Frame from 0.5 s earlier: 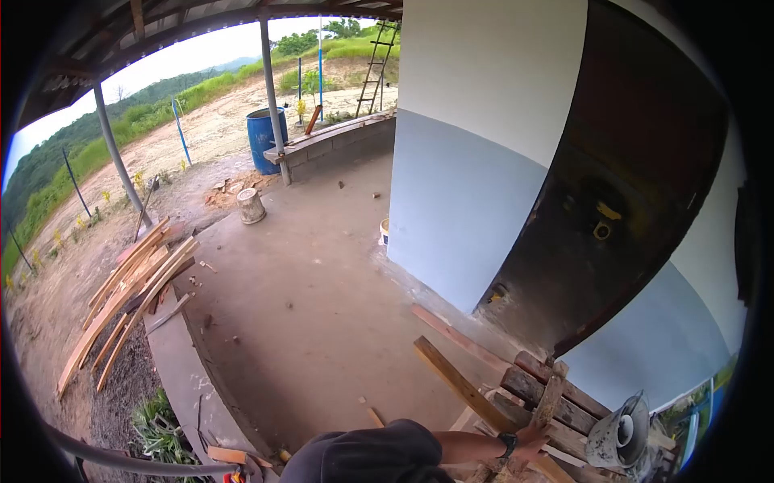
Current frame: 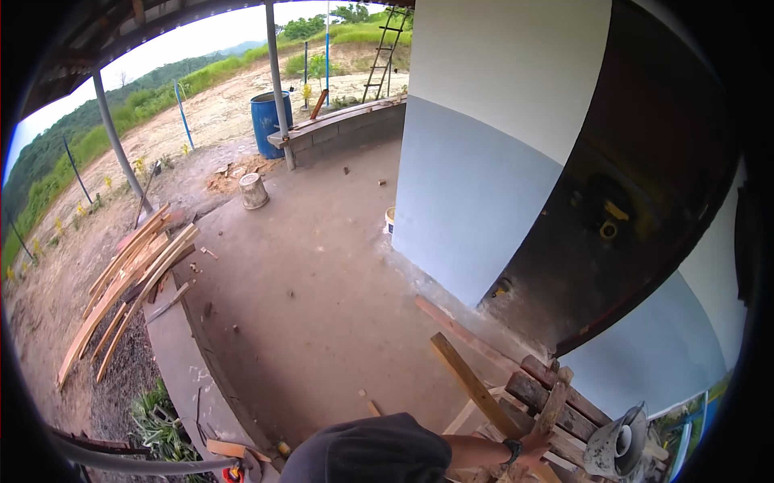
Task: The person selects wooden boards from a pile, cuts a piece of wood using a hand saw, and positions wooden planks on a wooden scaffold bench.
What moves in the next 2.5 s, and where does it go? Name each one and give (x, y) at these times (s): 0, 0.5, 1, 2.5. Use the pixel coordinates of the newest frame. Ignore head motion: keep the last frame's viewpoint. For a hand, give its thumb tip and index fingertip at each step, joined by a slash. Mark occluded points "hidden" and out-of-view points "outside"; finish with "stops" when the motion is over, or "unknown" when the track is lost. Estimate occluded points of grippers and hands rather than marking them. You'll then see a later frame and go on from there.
long light-brown wooden plank: (508, 429) (528, 450) (541, 466) (554, 481)
right hand: (449, 441)/(447, 448) outside outside outside

